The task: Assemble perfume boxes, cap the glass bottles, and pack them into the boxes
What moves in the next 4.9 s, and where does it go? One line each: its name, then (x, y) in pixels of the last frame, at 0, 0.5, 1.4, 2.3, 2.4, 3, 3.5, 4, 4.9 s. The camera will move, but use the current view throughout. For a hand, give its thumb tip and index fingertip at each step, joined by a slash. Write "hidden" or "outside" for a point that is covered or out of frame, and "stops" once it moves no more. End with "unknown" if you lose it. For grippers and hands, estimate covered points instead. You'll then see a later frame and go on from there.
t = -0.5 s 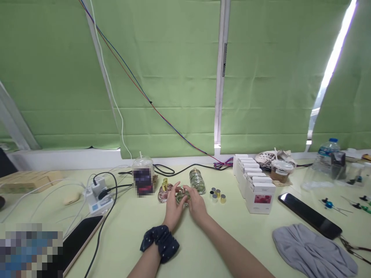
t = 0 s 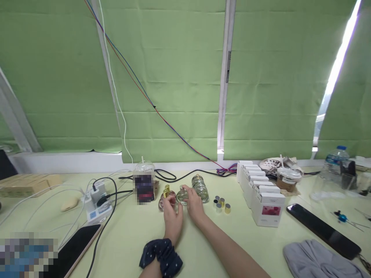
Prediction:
pale green glass perfume bottle: (201, 192) (201, 192) (201, 192) (201, 192) (201, 192) (201, 192) (202, 192) (204, 203) (205, 210)
small silver cap: hidden hidden hidden (198, 202) (195, 197) hidden hidden (211, 194) hidden
left hand: (179, 202)/(176, 199) (178, 205)/(174, 205) (199, 201)/(200, 193) (201, 201)/(201, 200) (195, 198)/(197, 196) (200, 193)/(199, 187) (201, 197)/(199, 191) (204, 206)/(203, 192) (206, 211)/(208, 198)
right hand: (188, 200)/(181, 186) (190, 199)/(182, 184) (217, 205)/(216, 200) (202, 206)/(202, 208) (203, 207)/(203, 208) (203, 208)/(205, 214) (208, 202)/(207, 202) (212, 198)/(209, 197) (210, 202)/(206, 192)

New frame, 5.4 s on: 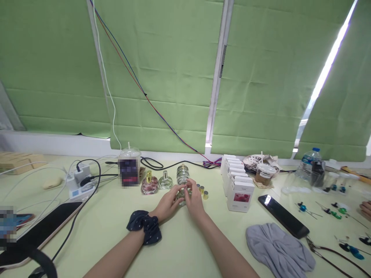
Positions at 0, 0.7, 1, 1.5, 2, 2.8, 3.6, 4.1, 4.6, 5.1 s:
pale green glass perfume bottle: (181, 197) (182, 196) (182, 197) (182, 197) (181, 193) (183, 195) (183, 195) (182, 194) (177, 192) (164, 186)
small silver cap: hidden hidden hidden (184, 184) (185, 184) (186, 183) (184, 184) (183, 184) (178, 184) (165, 176)
left hand: (182, 197)/(186, 186) (182, 197)/(187, 186) (182, 197)/(186, 186) (181, 197)/(181, 180) (177, 201)/(183, 187) (184, 200)/(182, 179) (185, 200)/(187, 185) (181, 198)/(182, 182) (177, 195)/(175, 180) (164, 189)/(161, 186)
right hand: (187, 189)/(185, 180) (187, 189)/(187, 182) (187, 189)/(186, 182) (187, 190)/(187, 181) (179, 195)/(176, 188) (187, 186)/(185, 181) (187, 188)/(186, 185) (184, 192)/(184, 183) (184, 195)/(181, 189) (170, 192)/(167, 184)

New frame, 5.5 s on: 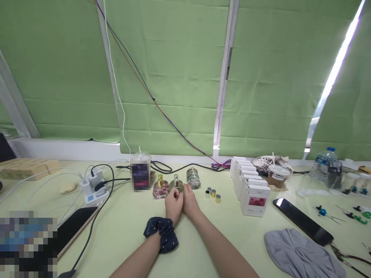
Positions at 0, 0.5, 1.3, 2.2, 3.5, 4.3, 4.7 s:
pale green glass perfume bottle: (194, 181) (193, 181) (194, 182) (194, 198) stops
left hand: (179, 193)/(177, 198) (184, 195)/(183, 199) (188, 196)/(186, 200) (192, 204)/(194, 185) (195, 198)/(193, 184) (186, 191)/(186, 191) (185, 192)/(186, 191)
right hand: (182, 195)/(180, 185) (195, 191)/(191, 178) (191, 190)/(188, 184) (209, 191)/(204, 187) (206, 184)/(207, 195) (207, 187)/(208, 187) (202, 189)/(204, 194)

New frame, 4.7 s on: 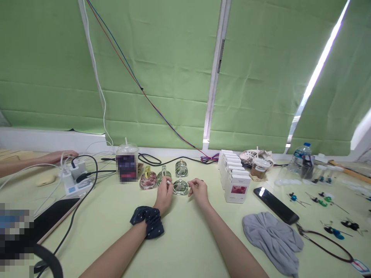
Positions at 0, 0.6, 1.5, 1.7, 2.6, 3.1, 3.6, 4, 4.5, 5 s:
small silver cap: (190, 184) (189, 179) hidden hidden (185, 181) (185, 180) (185, 178) hidden hidden hidden
left hand: (171, 183)/(172, 183) (181, 188)/(181, 177) (185, 191)/(188, 181) (185, 191)/(188, 181) (176, 179)/(176, 173) (178, 179)/(177, 172) (184, 178)/(185, 172) (186, 180)/(187, 175) (186, 182)/(187, 177) (186, 183)/(187, 178)
right hand: (188, 180)/(190, 185) (189, 180)/(189, 179) (185, 183)/(188, 180) (185, 183)/(188, 180) (184, 184)/(187, 180) (184, 185)/(187, 179) (182, 191)/(186, 176) (182, 193)/(186, 175) (183, 194)/(186, 176) (182, 194)/(184, 177)

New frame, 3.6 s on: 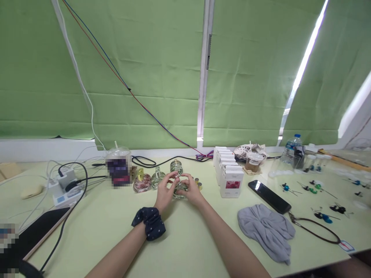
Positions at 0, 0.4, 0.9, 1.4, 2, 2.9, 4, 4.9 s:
pale green glass perfume bottle: (181, 189) (181, 189) (182, 189) (180, 188) (179, 188) (177, 187) (174, 183) (174, 182)
left hand: (178, 178)/(178, 173) (180, 180)/(181, 175) (180, 182)/(181, 177) (180, 183)/(181, 178) (178, 183)/(179, 178) (175, 185)/(176, 176) (179, 190)/(183, 189) (179, 193)/(183, 190)
right hand: (176, 192)/(181, 176) (177, 193)/(180, 175) (178, 195)/(180, 176) (177, 194)/(178, 178) (176, 193)/(180, 187) (178, 190)/(178, 186) (190, 177)/(183, 170) (179, 174)/(181, 169)

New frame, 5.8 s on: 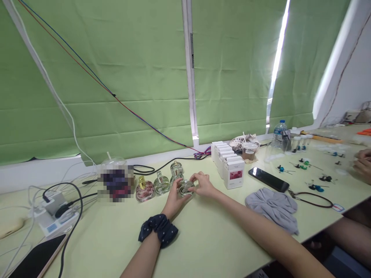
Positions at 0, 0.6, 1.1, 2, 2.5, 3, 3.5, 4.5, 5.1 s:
small silver cap: hidden hidden (190, 174) (197, 196) (199, 195) (193, 183) (186, 181) (186, 181) hidden
left hand: (190, 194)/(183, 179) (191, 196)/(185, 182) (191, 196)/(185, 182) (197, 193)/(195, 194) (175, 185)/(177, 182) (188, 190)/(183, 178) (187, 191)/(186, 180) (187, 190)/(185, 180) (179, 191)/(175, 177)
right hand: (189, 190)/(190, 182) (194, 175)/(191, 173) (191, 173)/(191, 173) (192, 189)/(196, 198) (195, 196)/(199, 194) (190, 183)/(192, 181) (186, 182)/(185, 179) (186, 185)/(185, 177) (183, 189)/(181, 184)

